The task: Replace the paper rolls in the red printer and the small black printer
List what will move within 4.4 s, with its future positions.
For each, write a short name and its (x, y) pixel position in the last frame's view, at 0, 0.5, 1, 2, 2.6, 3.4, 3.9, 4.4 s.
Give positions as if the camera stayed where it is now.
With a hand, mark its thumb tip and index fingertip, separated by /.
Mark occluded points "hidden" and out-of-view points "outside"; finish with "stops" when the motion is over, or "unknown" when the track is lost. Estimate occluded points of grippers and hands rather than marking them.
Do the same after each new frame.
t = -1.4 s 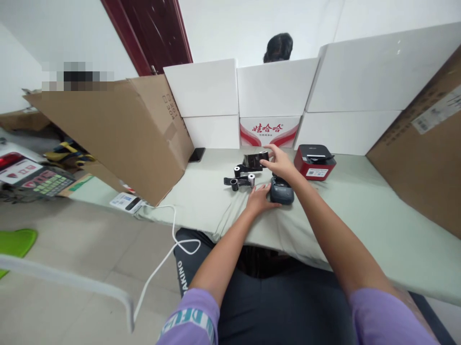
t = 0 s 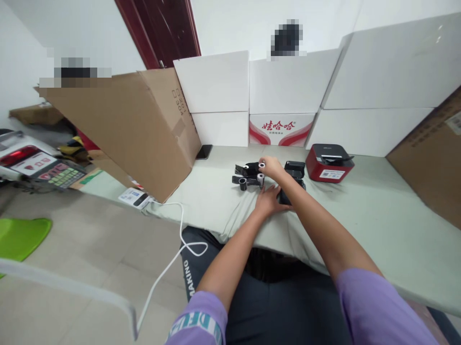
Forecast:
white paper roll with black tail: (261, 179) (261, 178) (275, 166) (292, 178) (293, 183) hidden hidden hidden
right hand: (260, 169)/(258, 164) (263, 178)/(261, 174) (280, 165)/(283, 160) (293, 178)/(287, 175) (293, 172)/(291, 166) (299, 181)/(298, 174) (298, 186)/(299, 176) (283, 198)/(301, 185)

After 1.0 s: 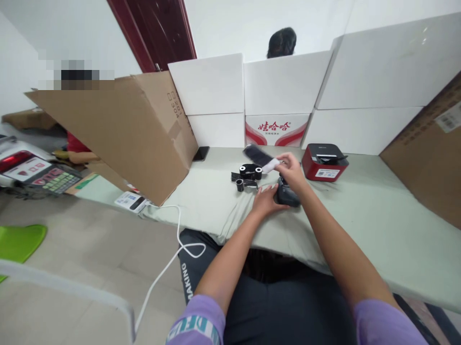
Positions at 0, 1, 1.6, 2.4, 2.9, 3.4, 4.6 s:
small black printer: (288, 194) (290, 191) (290, 190) (290, 192) (289, 191) (289, 189) (343, 198)
white paper roll with black tail: (270, 166) (288, 178) (289, 183) hidden hidden hidden hidden
left hand: (290, 208)/(280, 186) (290, 207)/(279, 184) (290, 207)/(280, 184) (290, 209)/(284, 182) (290, 207)/(285, 184) (286, 208)/(281, 185) (318, 163)/(310, 156)
right hand: (276, 165)/(278, 161) (290, 178)/(283, 175) (289, 172)/(287, 166) (295, 181)/(294, 174) (294, 185)/(295, 176) (280, 198)/(297, 185) (349, 157)/(343, 163)

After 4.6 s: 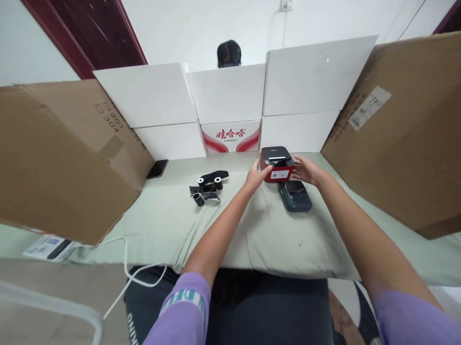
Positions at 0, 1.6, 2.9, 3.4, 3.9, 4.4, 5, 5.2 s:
red printer: (277, 164) (248, 191) (246, 189) (247, 190) (246, 189) (247, 197) (246, 194) (245, 193)
black paper roll with white end: (202, 182) (202, 182) (202, 182) (202, 182) (202, 179) (222, 172) (244, 186) (244, 184)
paper roll with long dark tail: hidden hidden (192, 197) (190, 213) stops
left hand: (269, 166)/(263, 159) (233, 190)/(232, 190) (199, 200)/(194, 195) (189, 208)/(184, 201) (204, 181)/(204, 177) (221, 159)/(226, 160) (249, 182)/(251, 179) (249, 184)/(254, 173)
right hand: (294, 156)/(290, 162) (264, 174)/(260, 175) stops

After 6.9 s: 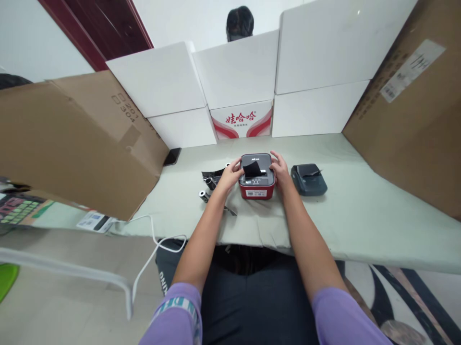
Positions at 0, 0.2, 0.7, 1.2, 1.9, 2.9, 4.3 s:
red printer: (256, 177) (256, 177) (263, 159) (294, 148) stops
small black printer: (308, 179) (308, 179) (308, 179) (308, 179) (289, 183) (264, 190) (264, 189)
left hand: (247, 169)/(243, 158) (243, 172)/(244, 164) (259, 174)/(256, 155) unknown
right hand: (268, 166)/(269, 152) (269, 166)/(270, 158) (269, 172)/(277, 139) (298, 154)/(298, 136) (303, 160)/(289, 165) (275, 178)/(271, 172) (272, 180)/(268, 170)

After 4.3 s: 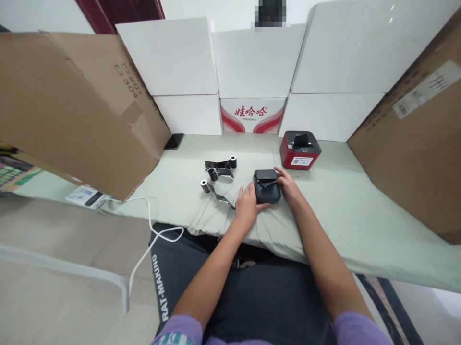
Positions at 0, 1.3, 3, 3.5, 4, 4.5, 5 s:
white paper roll with black tail: hidden (263, 178) (225, 172) (227, 173) (227, 179) (227, 184) (227, 184)
thin black paper roll: (213, 173) (213, 173) (213, 173) (213, 173) (213, 173) (230, 150) (266, 172)
right hand: (276, 179)/(272, 168) (265, 180)/(264, 178) (221, 178)/(220, 168) (222, 176)/(223, 168) (220, 173)/(222, 168) (234, 153)/(234, 146) (272, 177)/(273, 172)

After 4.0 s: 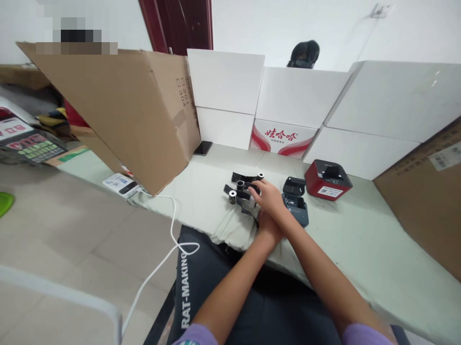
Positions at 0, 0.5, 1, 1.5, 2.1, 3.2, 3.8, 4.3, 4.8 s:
thin black paper roll: (241, 186) (265, 168) (294, 195) (295, 196) (294, 197) (296, 199) hidden hidden hidden
left hand: (283, 216)/(283, 207) (298, 228)/(283, 206) (296, 228)/(284, 206) (296, 228)/(283, 206) (295, 226)/(283, 205) (290, 210)/(287, 195) (292, 207)/(295, 207) (285, 200)/(282, 193) (287, 202)/(283, 188)
right hand: (250, 188)/(250, 183) (269, 171)/(269, 165) (300, 202)/(300, 197) (292, 200)/(291, 193) (294, 196)/(288, 190) (302, 185)/(301, 180) (303, 201)/(301, 194) (301, 203)/(295, 194) (301, 204)/(295, 194)

